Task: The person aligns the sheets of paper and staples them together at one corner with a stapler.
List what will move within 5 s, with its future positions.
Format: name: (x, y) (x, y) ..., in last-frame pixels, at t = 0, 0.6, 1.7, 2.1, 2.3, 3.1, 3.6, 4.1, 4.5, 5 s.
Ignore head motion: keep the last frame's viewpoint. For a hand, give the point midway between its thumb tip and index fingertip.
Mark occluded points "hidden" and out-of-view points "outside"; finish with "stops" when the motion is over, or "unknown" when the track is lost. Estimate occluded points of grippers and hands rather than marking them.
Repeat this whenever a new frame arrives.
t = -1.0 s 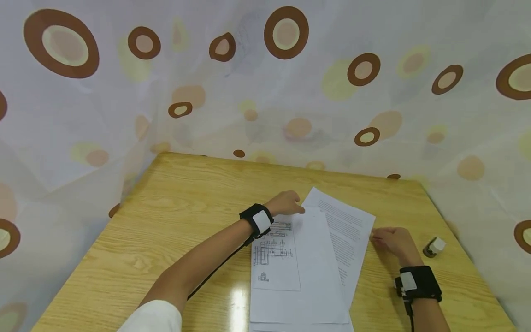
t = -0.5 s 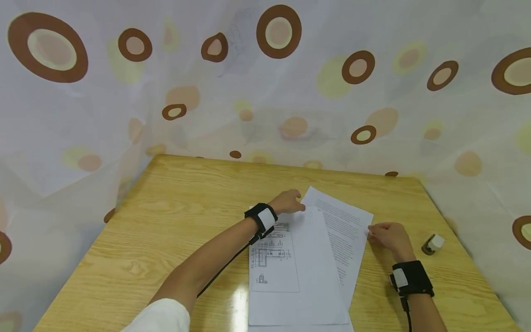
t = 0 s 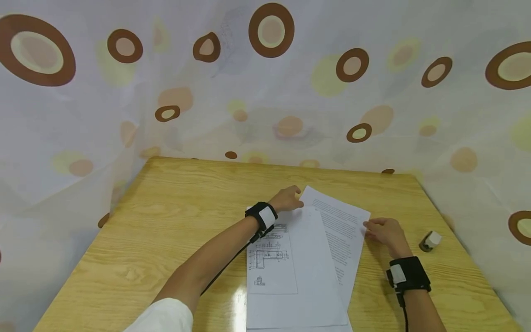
printed text sheet: (338, 237) (336, 236) (339, 230) (341, 228) (343, 226) (344, 219) (346, 214) (349, 209) (351, 205) (354, 198)
left hand: (306, 196) (309, 194) (309, 193) (309, 189) (311, 188) (312, 181) (315, 177) (318, 173) (320, 170) (321, 166)
right hand: (370, 221) (372, 218) (369, 217) (368, 220) (370, 217) (375, 208) (380, 203) (385, 199) (389, 195) (394, 191)

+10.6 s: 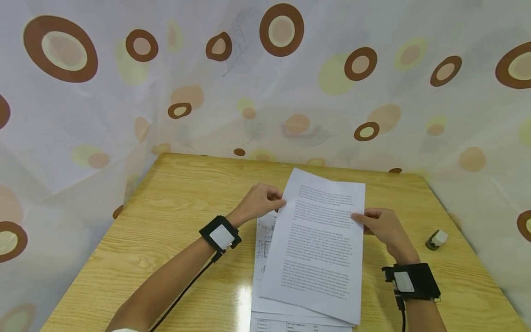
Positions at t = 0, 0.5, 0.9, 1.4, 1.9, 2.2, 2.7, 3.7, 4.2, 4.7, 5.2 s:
printed text sheet: (314, 244) (312, 246) (311, 247) (309, 249) (306, 249) (302, 249) (301, 254) (299, 259) stops
left hand: (291, 202) (288, 205) (286, 206) (285, 209) (281, 209) (276, 210) (274, 216) (267, 211) (270, 211) (264, 234) (265, 226)
right hand: (354, 213) (352, 215) (348, 217) (346, 220) (342, 221) (341, 221) (339, 222) (336, 221) (332, 221) (337, 247) (341, 241)

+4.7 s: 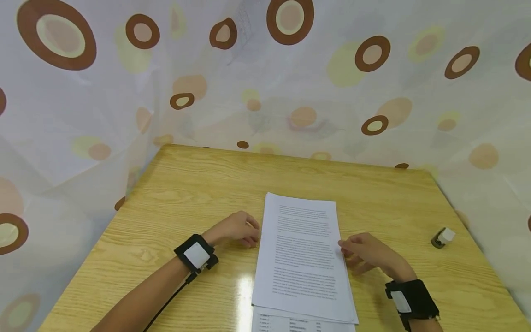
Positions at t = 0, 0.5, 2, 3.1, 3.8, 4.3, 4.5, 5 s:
printed text sheet: (303, 255) (303, 255) (318, 219) (324, 195) (323, 193) (319, 199) (314, 208) (310, 232)
stack of paper sheets: (297, 321) (297, 321) (323, 232) (328, 199) (327, 196) (324, 201) (318, 209) (312, 235)
left hand: (267, 229) (268, 221) (284, 197) (283, 190) (285, 193) (285, 196) (283, 201) (280, 220)
right hand: (342, 244) (346, 238) (355, 200) (368, 188) (364, 190) (356, 192) (352, 195) (345, 209)

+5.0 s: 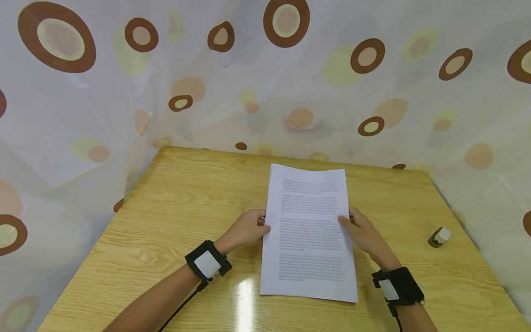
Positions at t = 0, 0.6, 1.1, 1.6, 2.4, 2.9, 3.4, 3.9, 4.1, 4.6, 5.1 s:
printed text sheet: (308, 232) (303, 236) (303, 238) (302, 238) (305, 239) (305, 239) (304, 242) (303, 248) stops
stack of paper sheets: (308, 233) (303, 236) (303, 238) (302, 238) (305, 239) (305, 239) (304, 242) (303, 248) stops
small white stapler: (440, 237) (440, 237) (440, 237) (428, 233) (373, 215) (350, 207) (345, 204) (337, 203) (335, 202) (329, 204) (327, 202)
left hand: (279, 220) (277, 223) (278, 224) (278, 224) (279, 226) (279, 227) (279, 228) (277, 233) stops
right hand: (342, 209) (377, 220) (434, 226) (430, 230) (375, 214) (354, 207) (346, 205) (340, 205) (337, 204) (333, 205) (326, 182)

